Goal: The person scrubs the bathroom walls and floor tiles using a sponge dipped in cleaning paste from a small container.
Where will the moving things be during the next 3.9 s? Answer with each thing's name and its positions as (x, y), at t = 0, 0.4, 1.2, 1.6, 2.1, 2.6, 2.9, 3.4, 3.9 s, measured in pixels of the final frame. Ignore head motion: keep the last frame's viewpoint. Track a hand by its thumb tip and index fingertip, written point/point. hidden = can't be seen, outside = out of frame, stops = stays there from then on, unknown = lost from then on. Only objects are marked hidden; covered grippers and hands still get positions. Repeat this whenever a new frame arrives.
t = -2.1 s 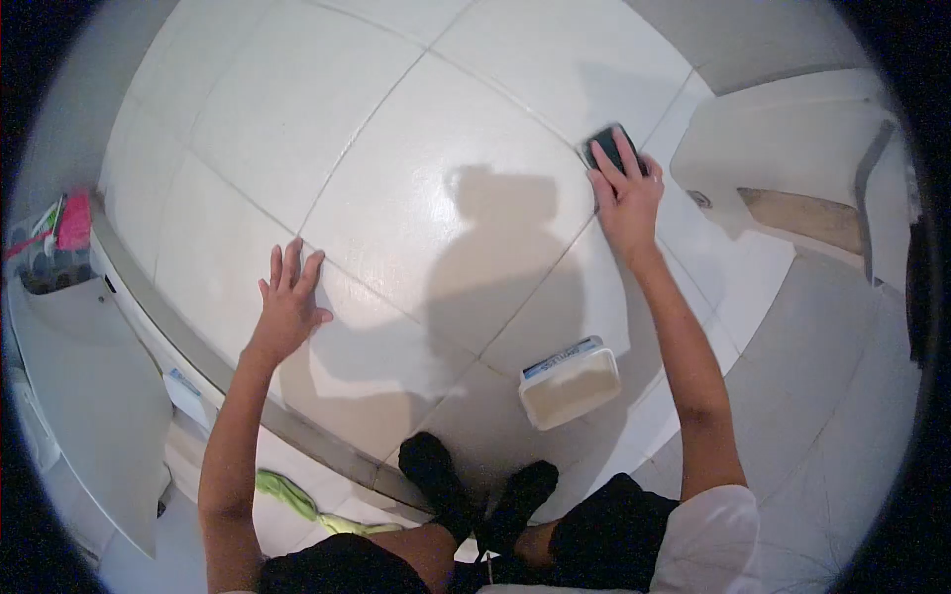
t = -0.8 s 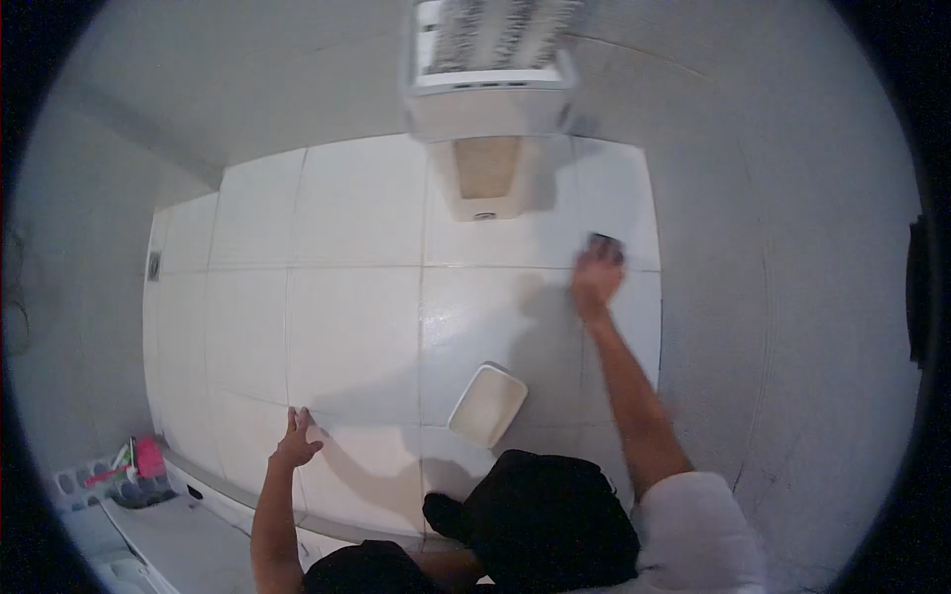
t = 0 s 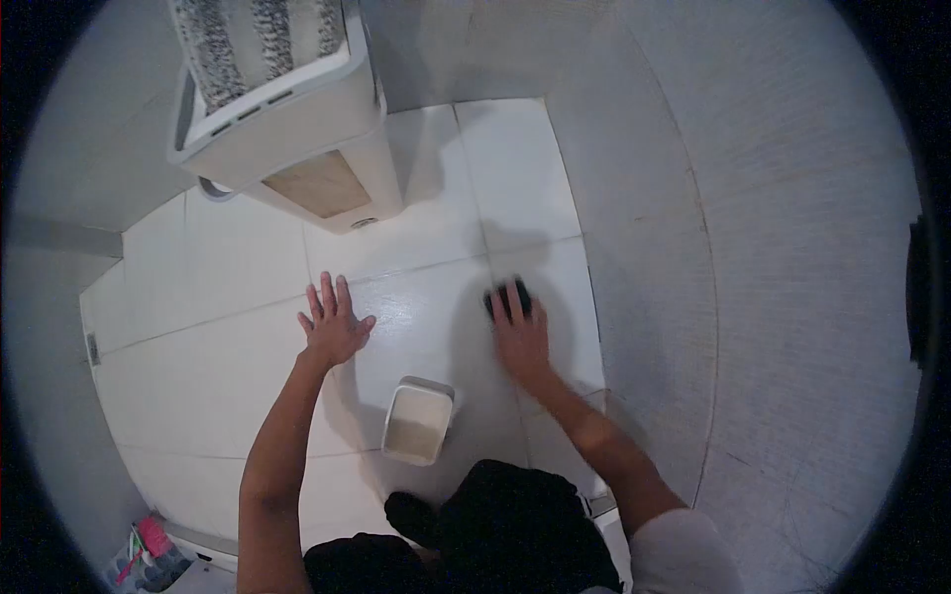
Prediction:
green and white scrub sponge: (508, 303) (506, 299) (562, 147) (580, 120) (619, 6) outside outside outside (593, 2)
right hand: (501, 321)/(496, 292) (484, 310)/(493, 278) (560, 195)/(556, 167) (577, 153)/(579, 131) (609, 35)/(611, 16) outside outside (571, 12)/outside (550, 19)/(585, 1)

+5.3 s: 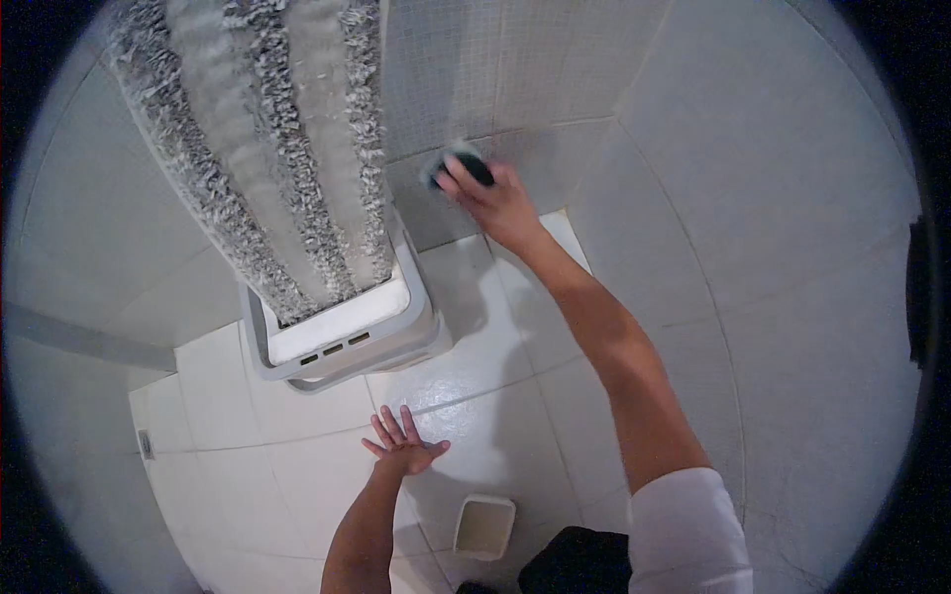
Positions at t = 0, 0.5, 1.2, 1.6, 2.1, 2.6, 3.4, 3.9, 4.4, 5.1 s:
green and white scrub sponge: (461, 171) (493, 227) (523, 189) (536, 180) (539, 177) (528, 192) (504, 191) (539, 198) (511, 181) (537, 215)
right hand: (471, 188)/(449, 167) (495, 241)/(489, 216) (499, 212)/(523, 189) (510, 197)/(525, 164) (508, 200)/(529, 177) (499, 200)/(525, 175) (496, 211)/(519, 179) (525, 201)/(528, 194) (512, 189)/(515, 173) (514, 217)/(525, 219)

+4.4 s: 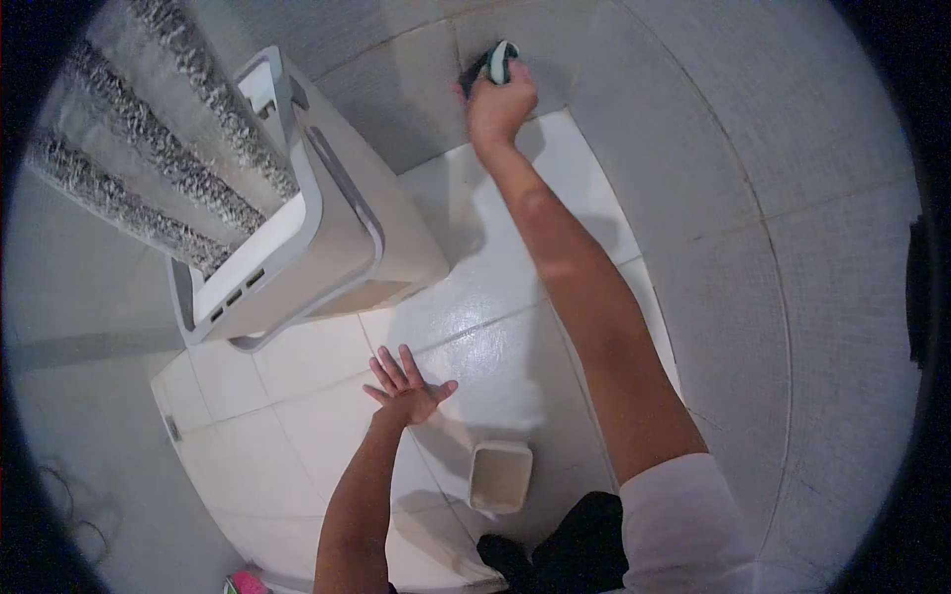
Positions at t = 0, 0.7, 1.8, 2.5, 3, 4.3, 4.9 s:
green and white scrub sponge: (492, 68) (535, 113) (473, 251) (519, 452) (473, 494) hidden hidden
right hand: (495, 77)/(495, 59) (507, 116)/(522, 118) (491, 272)/(473, 262) (532, 461)/(514, 425) (477, 501)/(478, 487) unknown

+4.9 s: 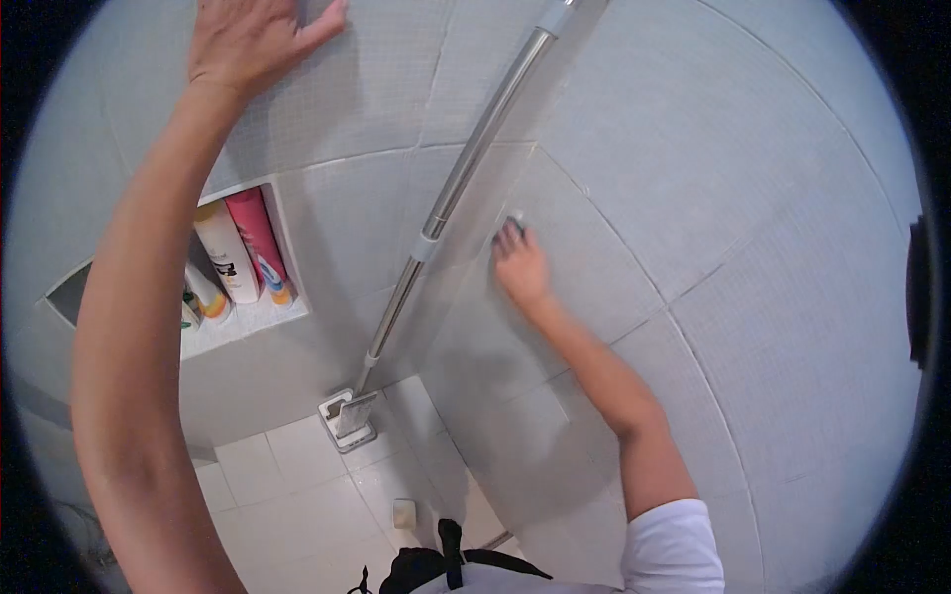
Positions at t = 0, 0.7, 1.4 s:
green and white scrub sponge: (511, 233) (491, 250) (483, 228)
left hand: (321, 8)/outside (319, 13)/outside (358, 23)/outside
right hand: (502, 258)/(502, 240) (488, 262)/(483, 233) (477, 248)/(493, 209)

